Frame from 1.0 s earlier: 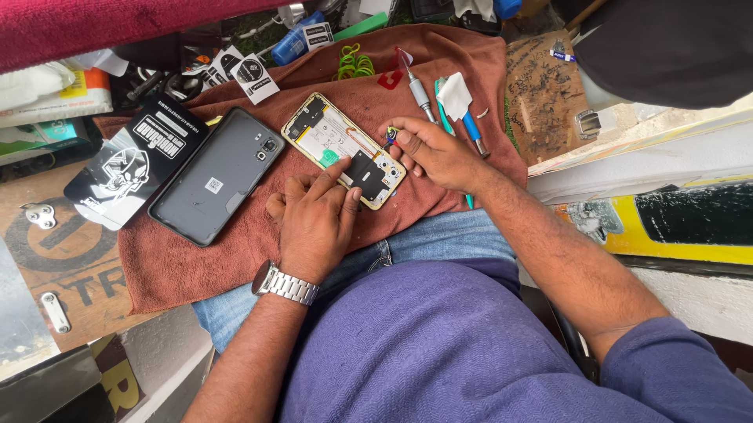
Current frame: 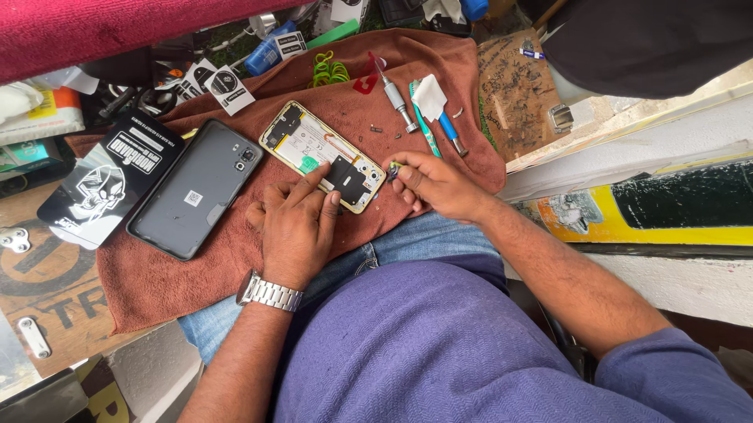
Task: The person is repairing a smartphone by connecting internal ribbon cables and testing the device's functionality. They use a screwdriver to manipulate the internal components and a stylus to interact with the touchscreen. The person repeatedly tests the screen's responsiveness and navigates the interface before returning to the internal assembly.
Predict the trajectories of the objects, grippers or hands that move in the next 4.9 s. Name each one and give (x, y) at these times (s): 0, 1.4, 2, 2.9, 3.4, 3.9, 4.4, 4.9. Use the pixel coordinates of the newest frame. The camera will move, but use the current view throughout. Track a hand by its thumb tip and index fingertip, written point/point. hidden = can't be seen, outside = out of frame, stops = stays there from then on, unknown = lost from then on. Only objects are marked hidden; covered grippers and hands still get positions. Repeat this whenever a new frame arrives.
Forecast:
opened smartphone with exposed internals: (322, 156) (337, 177) (336, 181) (337, 182) (318, 181) stops
small red and blue screwdriver: (393, 172) (386, 130) (389, 136) (417, 169) (340, 109) (326, 105) (332, 117) (350, 145)
dark gray phone back cover with QR sticker: (195, 190) (192, 230) stops
left hand: (339, 196)/(331, 201) (338, 218)/(323, 220) (334, 212)/(320, 216) (312, 200)/(296, 211) (321, 223)/(307, 234) (334, 225)/(320, 227) stops
right hand: (404, 166)/(387, 162) (397, 128)/(379, 124) (396, 138)/(384, 131) (433, 165)/(410, 159) (358, 102)/(334, 100) (335, 99)/(320, 99) (336, 120)/(326, 116) (356, 148)/(343, 145)

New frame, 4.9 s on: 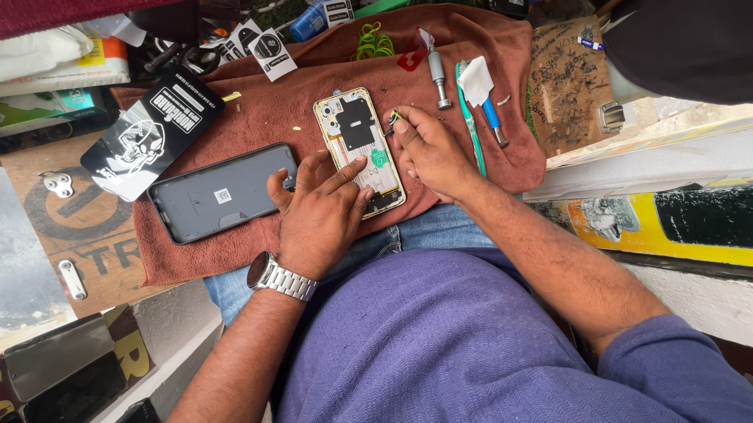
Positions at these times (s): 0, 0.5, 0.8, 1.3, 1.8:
small red and blue screwdriver: (393, 120) (404, 158) (409, 174) (419, 183) (339, 179)
left hand: (371, 196)/(358, 198) (371, 195)/(357, 199) (372, 197)/(357, 199) (375, 199)/(359, 196) (318, 181)/(349, 167)
right hand: (399, 123)/(385, 119) (412, 160)/(397, 154) (414, 177)/(399, 171) (429, 181)/(407, 176) (350, 207)/(331, 162)

